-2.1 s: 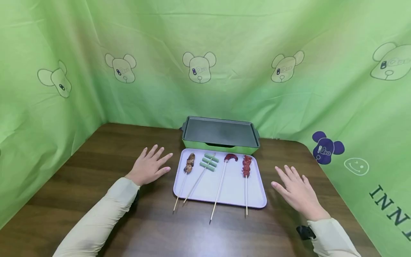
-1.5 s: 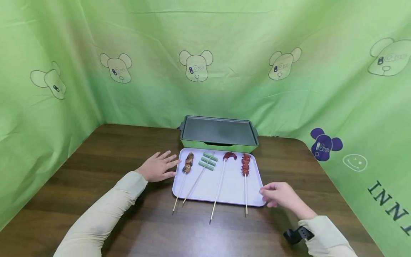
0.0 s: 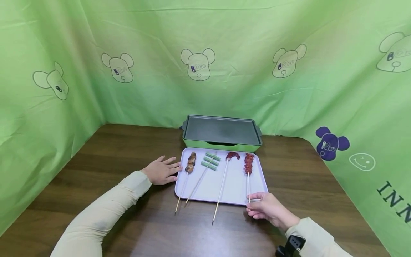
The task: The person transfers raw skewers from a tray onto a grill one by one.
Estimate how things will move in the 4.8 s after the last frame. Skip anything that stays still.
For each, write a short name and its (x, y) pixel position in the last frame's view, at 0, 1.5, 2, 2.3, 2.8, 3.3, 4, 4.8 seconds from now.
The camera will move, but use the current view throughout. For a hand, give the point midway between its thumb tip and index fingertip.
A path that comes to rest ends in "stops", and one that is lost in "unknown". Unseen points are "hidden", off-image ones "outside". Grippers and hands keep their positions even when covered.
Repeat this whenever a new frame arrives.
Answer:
red meat skewer: (249, 174) (250, 154) (251, 136) (248, 131) (247, 130) (248, 135) stops
right hand: (256, 204) (260, 188) (258, 165) (255, 156) (253, 153) (254, 155) (260, 162) (222, 211)

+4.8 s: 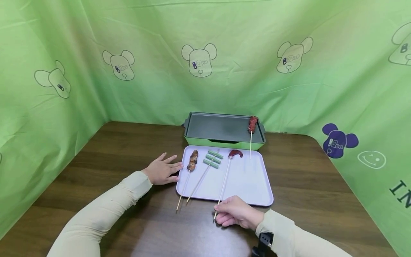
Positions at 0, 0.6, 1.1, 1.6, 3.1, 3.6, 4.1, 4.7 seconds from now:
curved dark red octopus tentacle skewer: (226, 177) (225, 175) (226, 171) (224, 167) (233, 132) stops
right hand: (224, 210) (223, 207) (227, 206) (229, 205) (242, 156) (240, 159) (239, 157) (227, 176)

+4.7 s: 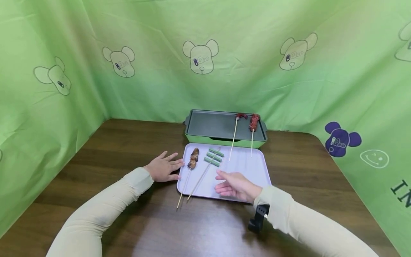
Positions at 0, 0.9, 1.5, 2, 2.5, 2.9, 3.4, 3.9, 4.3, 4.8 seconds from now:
green vegetable skewer: (209, 165) (209, 165) (208, 164) (209, 164) (213, 164) (216, 164) (212, 165) (210, 162) (211, 148) (213, 131)
right hand: (228, 175) (203, 195) (198, 192) (199, 187) (208, 185) (214, 183) (213, 188) (214, 188) (217, 174) (220, 152)

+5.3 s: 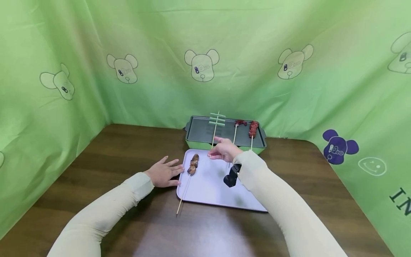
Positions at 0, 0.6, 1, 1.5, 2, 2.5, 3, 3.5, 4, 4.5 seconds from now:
right hand: (224, 144) (227, 143) (228, 145) (228, 145) (229, 141) (206, 192) (188, 212) (187, 207) (197, 207) unknown

